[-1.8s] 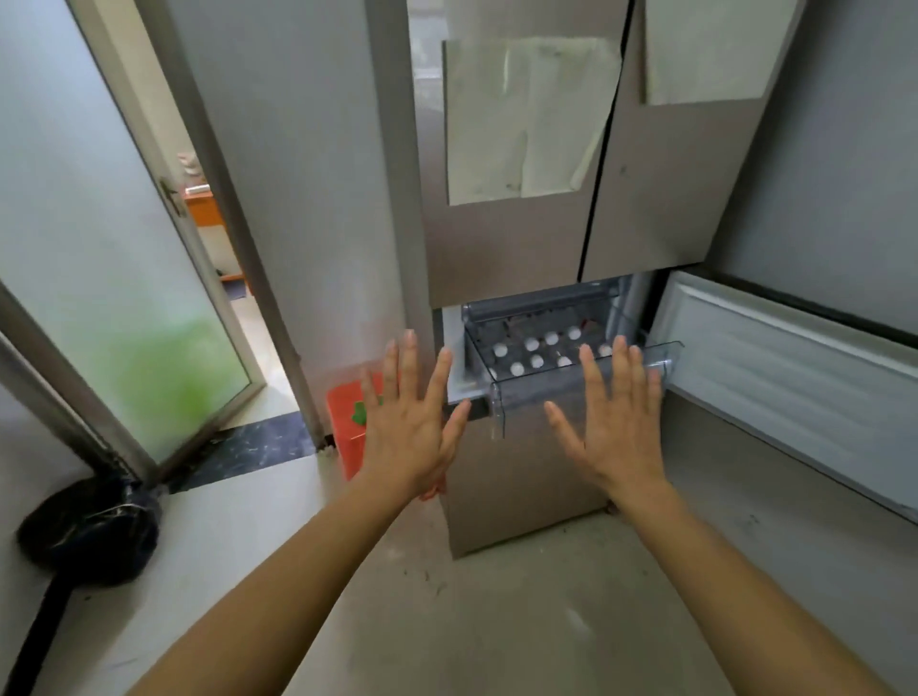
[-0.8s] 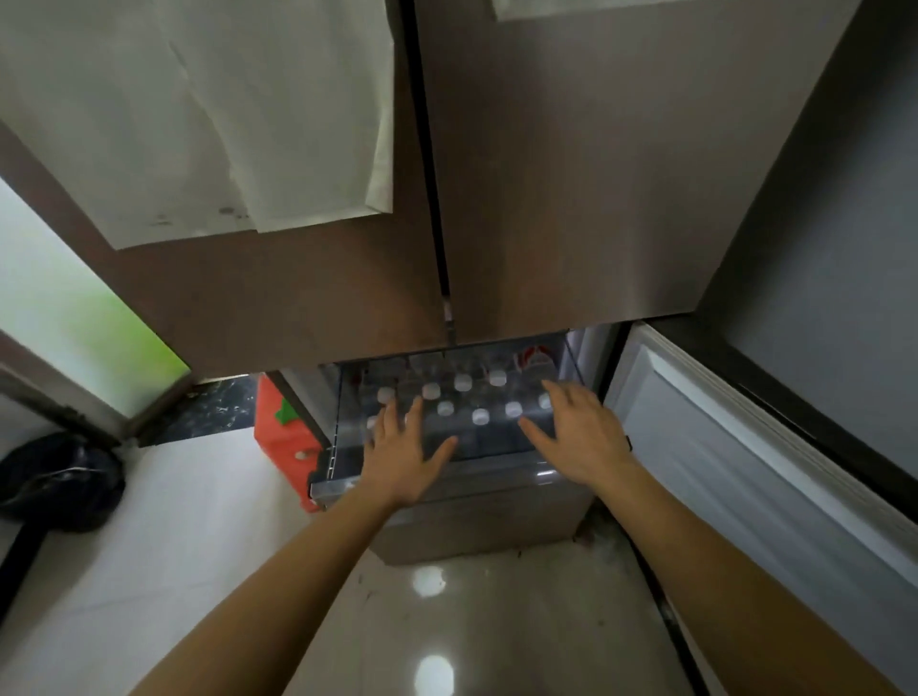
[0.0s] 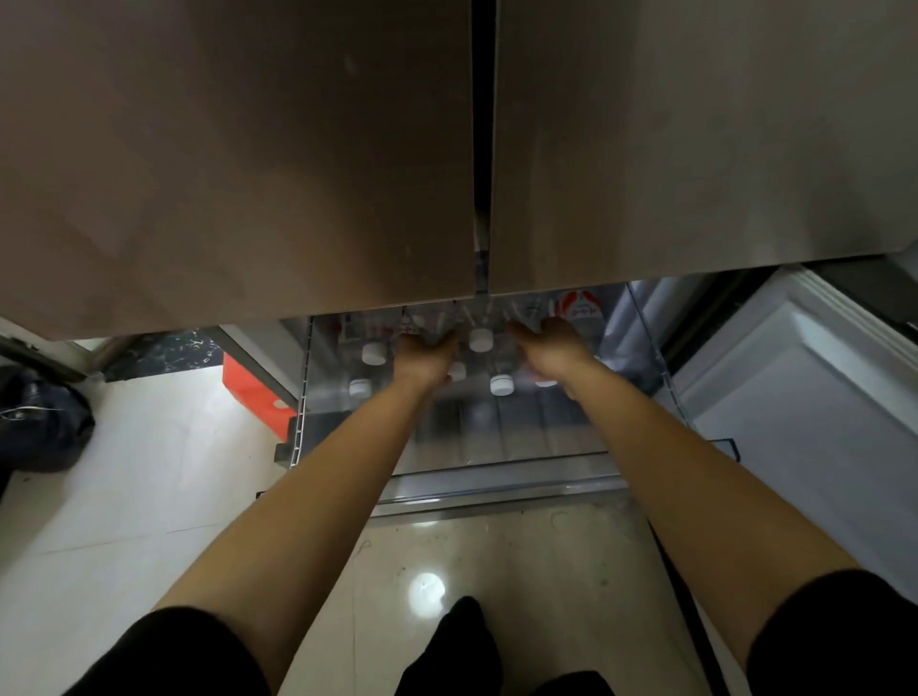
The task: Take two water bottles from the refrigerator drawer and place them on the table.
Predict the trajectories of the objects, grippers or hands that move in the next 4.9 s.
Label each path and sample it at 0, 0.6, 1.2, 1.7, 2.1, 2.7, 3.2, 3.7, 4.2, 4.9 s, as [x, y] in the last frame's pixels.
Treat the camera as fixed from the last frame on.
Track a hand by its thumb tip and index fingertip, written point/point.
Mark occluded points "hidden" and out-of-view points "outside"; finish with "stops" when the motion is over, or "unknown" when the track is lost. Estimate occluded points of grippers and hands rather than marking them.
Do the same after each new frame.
clear water bottle with white cap: [419, 327] [416, 353] [414, 435] [410, 408] [319, 403] hidden hidden hidden hidden hidden
clear water bottle with white cap: [531, 319] [555, 342] [593, 412] [535, 410] [493, 384] outside hidden hidden hidden hidden
left hand: [462, 327]/[455, 340] [438, 377]/[394, 385] [422, 402]/[378, 406] [439, 431]/[394, 386] [371, 408]/[309, 365] unknown
right hand: [507, 320]/[522, 350] [545, 354]/[574, 381] [580, 388]/[623, 376] [503, 441]/[541, 386] [456, 411]/[493, 334] outside unknown

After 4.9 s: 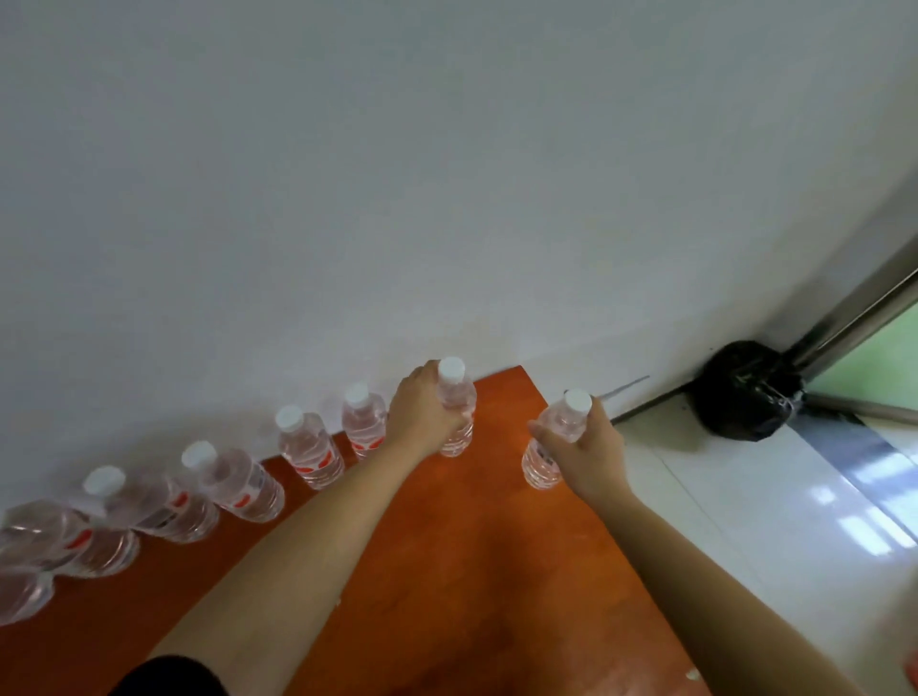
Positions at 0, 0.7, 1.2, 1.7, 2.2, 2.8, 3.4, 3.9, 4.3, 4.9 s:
clear water bottle with white cap: [455, 408] [414, 412] [451, 420] stops
clear water bottle with white cap: [555, 439] [463, 394] [466, 402] stops
left hand: [469, 414]/[451, 374] [429, 395]/[406, 376] [416, 368]/[399, 340] [670, 437]/[639, 339] unknown
right hand: [532, 422]/[563, 399] [443, 359]/[468, 355] [464, 359]/[501, 332] [790, 507]/[868, 457] unknown

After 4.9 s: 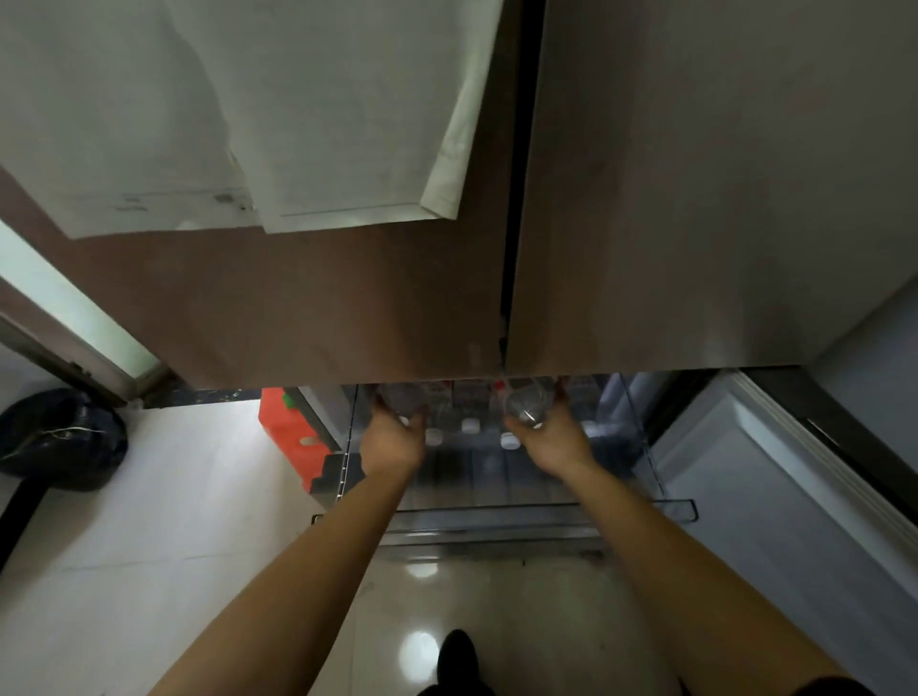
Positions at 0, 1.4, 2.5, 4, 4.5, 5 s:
clear water bottle with white cap: [403, 402] [420, 437] hidden hidden hidden hidden
clear water bottle with white cap: [529, 402] [534, 449] hidden hidden hidden hidden
left hand: [424, 405]/[383, 398] [449, 455]/[408, 420] unknown
right hand: [502, 410]/[528, 410] [510, 480]/[538, 408] unknown

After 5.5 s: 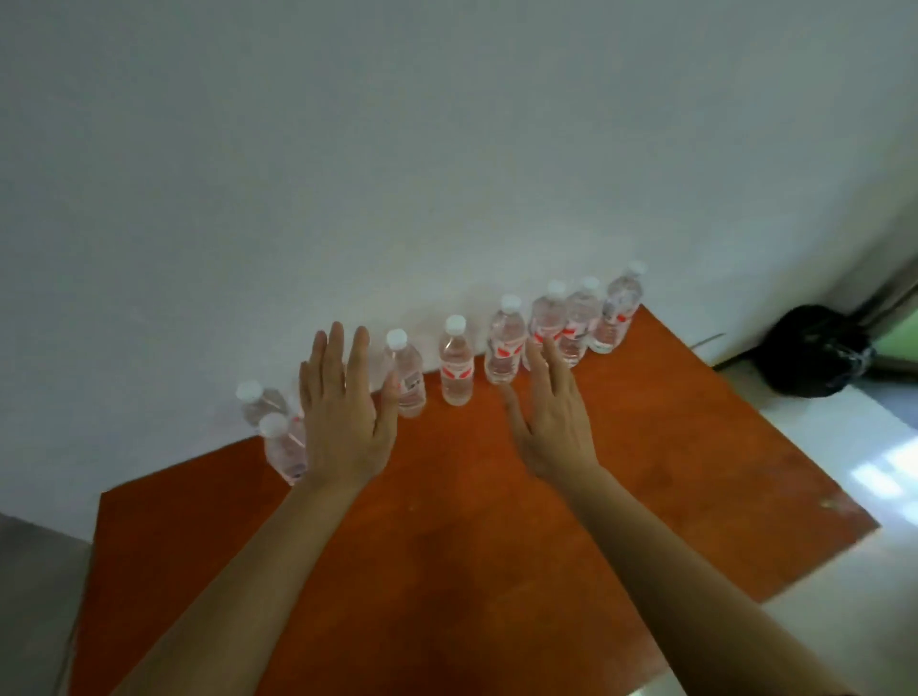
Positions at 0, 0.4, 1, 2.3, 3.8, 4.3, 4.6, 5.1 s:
left hand: [390, 372]/[359, 329] outside unknown
right hand: [504, 381]/[530, 334] outside unknown

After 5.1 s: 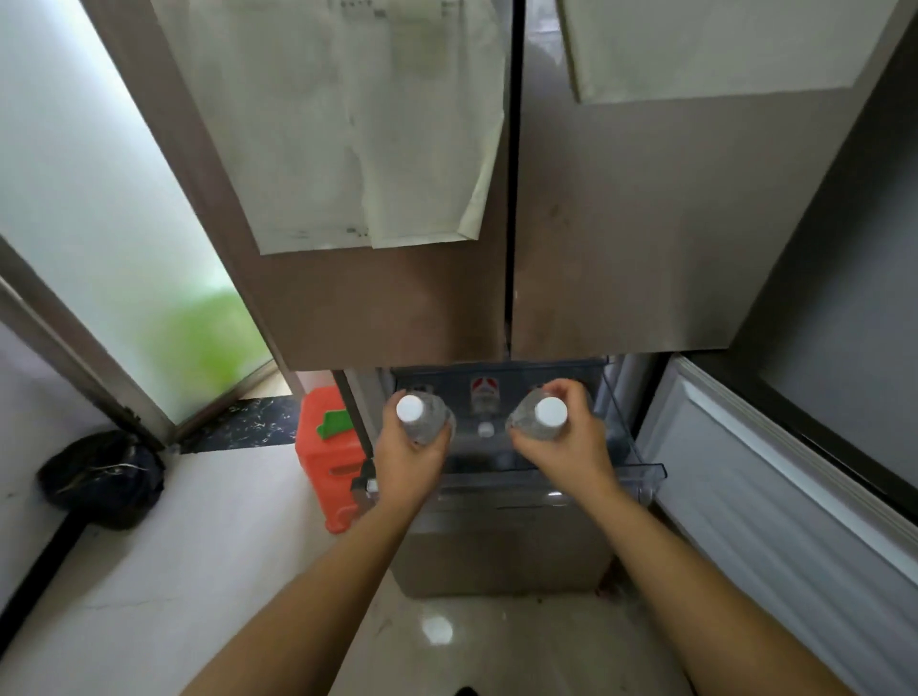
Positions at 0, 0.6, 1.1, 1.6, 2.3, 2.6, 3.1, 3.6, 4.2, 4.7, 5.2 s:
clear water bottle with white cap: [425, 419] outside hidden hidden hidden hidden hidden hidden hidden hidden hidden
clear water bottle with white cap: [536, 420] [277, 632] hidden hidden hidden hidden hidden hidden hidden hidden hidden
left hand: [452, 424]/[414, 397] outside unknown
right hand: [509, 436]/[541, 396] [229, 679]/[277, 580] unknown

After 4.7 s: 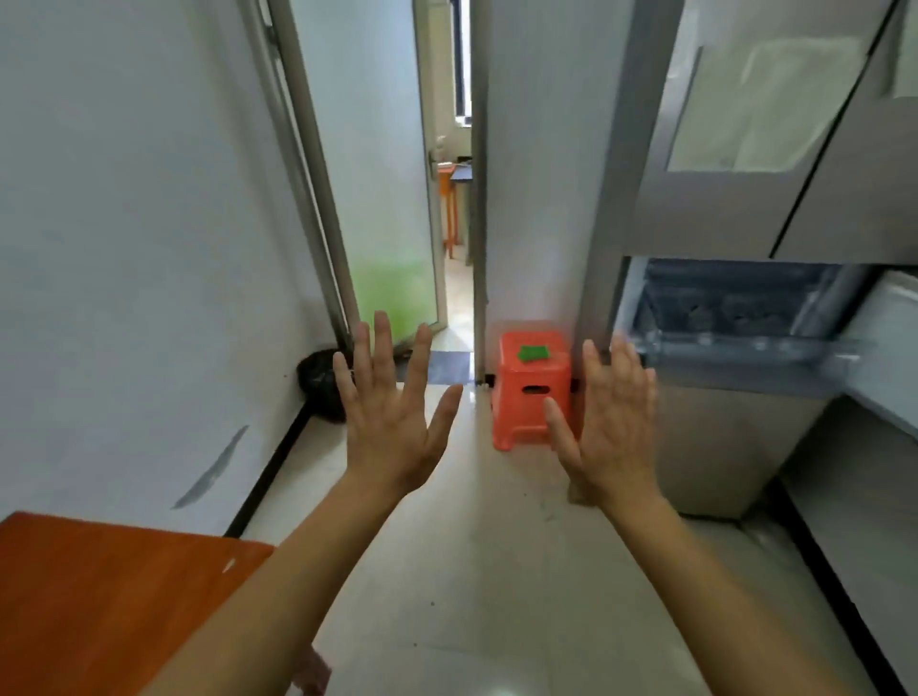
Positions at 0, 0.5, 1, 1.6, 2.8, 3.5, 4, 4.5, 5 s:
clear water bottle with white cap: hidden [701, 320] [701, 320] [701, 320] [706, 317] [751, 310] [723, 311] [722, 293] [676, 276]
clear water bottle with white cap: hidden [752, 327] [752, 327] [752, 327] [770, 322] [783, 309] [765, 319] [774, 303] [714, 284]
left hand: [452, 383]/[422, 328] [704, 323]/[684, 280] [779, 301]/[760, 273] [762, 316]/[728, 303] [712, 328]/[693, 335] [759, 306]/[739, 300] [733, 316]/[714, 306] [738, 301]/[712, 282] [689, 288]/[664, 261]
right hand: [551, 399]/[597, 340] [780, 348]/[832, 308] [856, 314]/[898, 296] [794, 316]/[802, 318] [777, 328]/[778, 341] [783, 294]/[794, 303] [756, 318]/[764, 311] [764, 309]/[775, 288] [709, 292]/[716, 262]

